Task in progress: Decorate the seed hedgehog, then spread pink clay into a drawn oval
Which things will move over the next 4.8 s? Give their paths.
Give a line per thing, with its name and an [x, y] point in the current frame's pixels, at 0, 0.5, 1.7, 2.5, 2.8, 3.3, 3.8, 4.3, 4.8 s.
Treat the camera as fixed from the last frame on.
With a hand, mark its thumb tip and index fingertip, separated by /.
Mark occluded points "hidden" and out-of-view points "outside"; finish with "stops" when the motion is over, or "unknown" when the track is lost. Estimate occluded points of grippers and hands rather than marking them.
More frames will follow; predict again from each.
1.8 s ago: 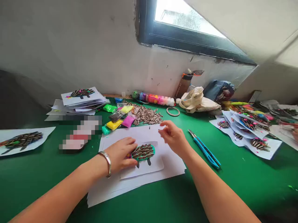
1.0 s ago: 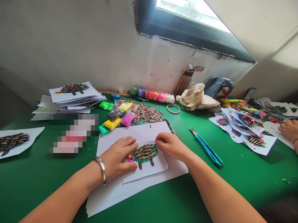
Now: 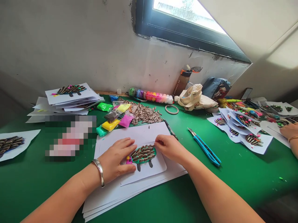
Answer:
right hand: [157, 143]/[157, 147] [156, 143]/[156, 147] [144, 122]/[143, 124] [158, 145]/[158, 148] [160, 147]/[158, 148] [159, 147]/[157, 149] [159, 146]/[156, 148] [160, 147]/[159, 152] [159, 148]/[158, 152]

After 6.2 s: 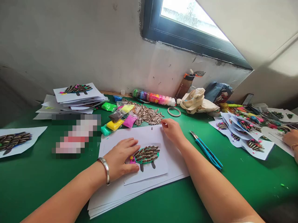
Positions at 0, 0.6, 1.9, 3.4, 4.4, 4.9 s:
right hand: [165, 124]/[161, 124] [165, 121]/[163, 123] [163, 152]/[161, 155] [163, 149]/[159, 152] [162, 147]/[160, 150] [161, 148]/[159, 152]

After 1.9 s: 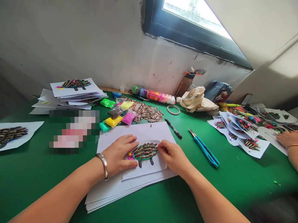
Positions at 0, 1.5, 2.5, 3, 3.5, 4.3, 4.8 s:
bag of pink clay: [129, 118] [129, 118] [129, 118] [132, 117] [137, 119] [136, 125] [135, 126]
right hand: [161, 149]/[159, 152] [161, 147]/[158, 149] [160, 144]/[158, 147] [160, 145]/[157, 149] [157, 121]/[153, 118] [146, 124]/[145, 125] [144, 123]/[140, 125]

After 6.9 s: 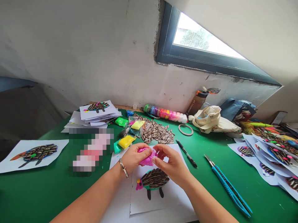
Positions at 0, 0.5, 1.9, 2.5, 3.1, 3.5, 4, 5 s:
bag of pink clay: [148, 157] [149, 160] [148, 156] [147, 154] [140, 139] [140, 138] [140, 140] [146, 146]
left hand: [154, 150]/[152, 153] [158, 153]/[155, 160] [156, 149]/[151, 154] [154, 147]/[150, 151] [143, 139]/[139, 133] [143, 141]/[142, 135] [143, 142]/[141, 136] [148, 145]/[151, 141]
right hand: [154, 159]/[153, 150] [160, 157]/[156, 159] [158, 151]/[154, 152] [161, 148]/[159, 149] [164, 147]/[162, 144] [166, 142]/[163, 147] [165, 143]/[164, 144] [163, 144]/[161, 152]

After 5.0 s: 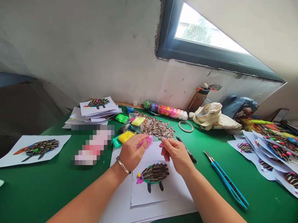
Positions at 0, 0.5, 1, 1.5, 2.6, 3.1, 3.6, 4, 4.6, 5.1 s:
small pink clay ball: [162, 142] [157, 146] [157, 148] [159, 152] [160, 156] [162, 152] [161, 153] [164, 151] [165, 150] [161, 156]
left hand: [148, 140]/[151, 137] [162, 152]/[165, 155] [161, 150]/[160, 151] [164, 156]/[162, 155] [163, 155]/[159, 158] [161, 153]/[160, 153] [161, 151]/[158, 153] [160, 150]/[155, 152] [158, 146]/[155, 153] [157, 145]/[155, 154]
right hand: [163, 140]/[161, 148] [159, 144]/[153, 142] [159, 153]/[154, 153] [163, 155]/[157, 154] [162, 159]/[157, 159] [164, 154]/[159, 149] [163, 154]/[159, 151] [165, 153]/[163, 151] [165, 152]/[162, 157] [162, 155]/[161, 163]

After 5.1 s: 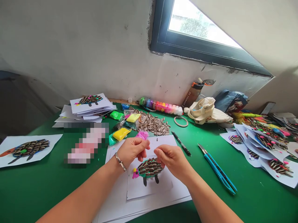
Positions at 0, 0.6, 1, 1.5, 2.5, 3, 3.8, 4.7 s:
small pink clay ball: [156, 151] [157, 152] [158, 152] [162, 161] [163, 165] [162, 165] [160, 165] hidden
small pink clay ball: hidden hidden hidden hidden hidden hidden [157, 145] [150, 164]
left hand: [152, 140]/[149, 150] [151, 142]/[147, 149] [151, 142]/[147, 150] [150, 141]/[148, 144] [150, 141]/[148, 143] [151, 141]/[148, 143] [155, 145]/[154, 149] [149, 137]/[148, 145]
right hand: [157, 150]/[156, 158] [157, 152]/[159, 159] [157, 152]/[162, 161] [163, 162]/[158, 161] [167, 164]/[163, 166] [166, 164]/[161, 167] [162, 150]/[155, 146] [154, 165]/[149, 166]

